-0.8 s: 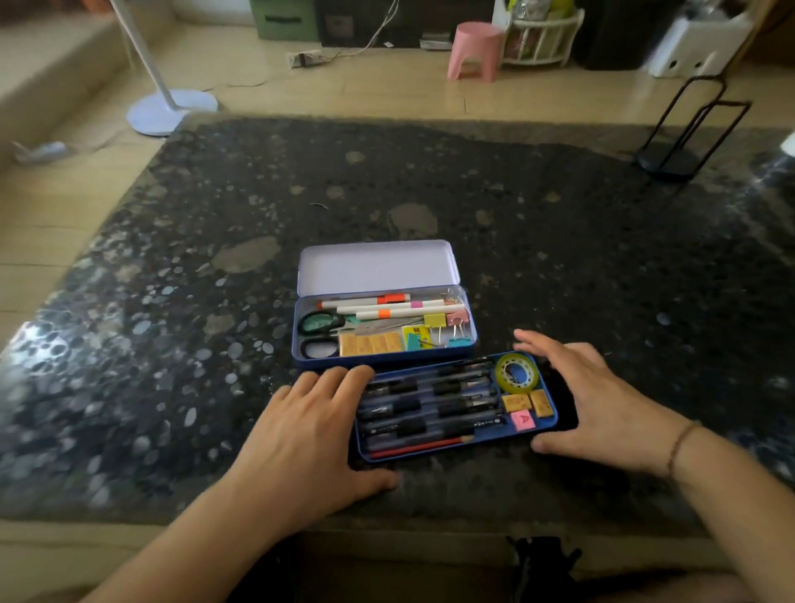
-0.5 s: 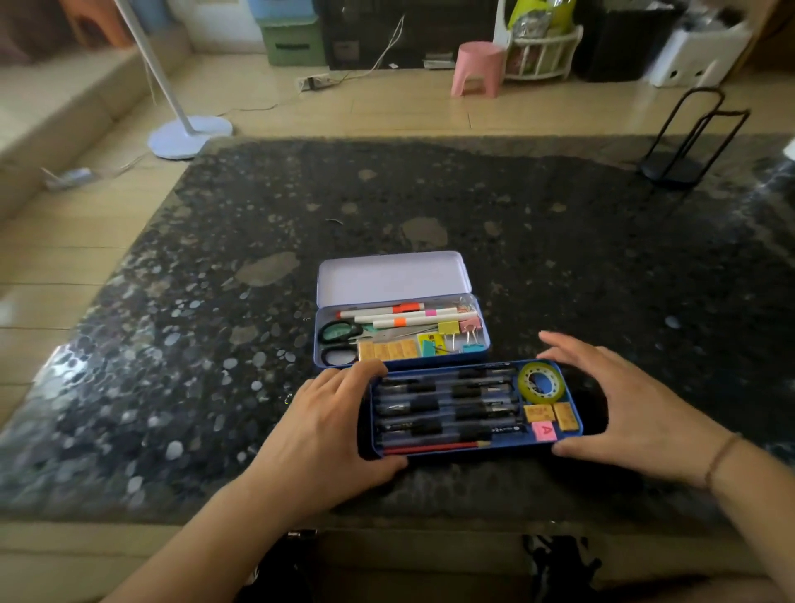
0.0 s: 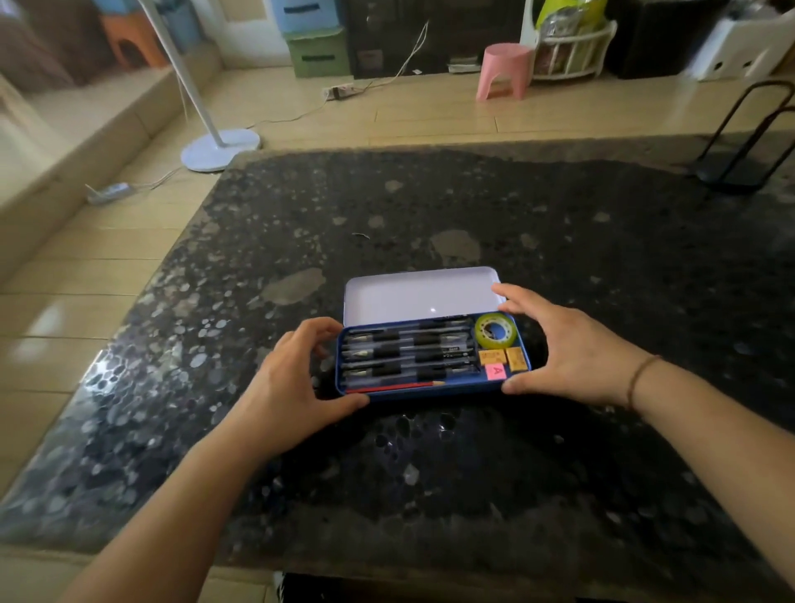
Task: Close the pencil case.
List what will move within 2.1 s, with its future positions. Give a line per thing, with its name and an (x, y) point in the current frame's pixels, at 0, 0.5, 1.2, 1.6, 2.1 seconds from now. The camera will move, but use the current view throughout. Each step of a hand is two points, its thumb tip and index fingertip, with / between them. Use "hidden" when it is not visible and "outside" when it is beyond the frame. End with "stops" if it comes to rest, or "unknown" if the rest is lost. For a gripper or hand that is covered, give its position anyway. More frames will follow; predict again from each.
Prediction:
blue tin pencil case with printed lid: (427, 318) (427, 318) (427, 318) (435, 352) (435, 355)
left hand: (368, 406)/(346, 331) (377, 399)/(350, 314) (347, 298)/(360, 293) (331, 302)/(354, 315) (398, 414)/(388, 360)
right hand: (500, 390)/(488, 281) (491, 383)/(488, 296) (496, 288)/(509, 255) (536, 286)/(507, 295) (511, 368)/(503, 351)

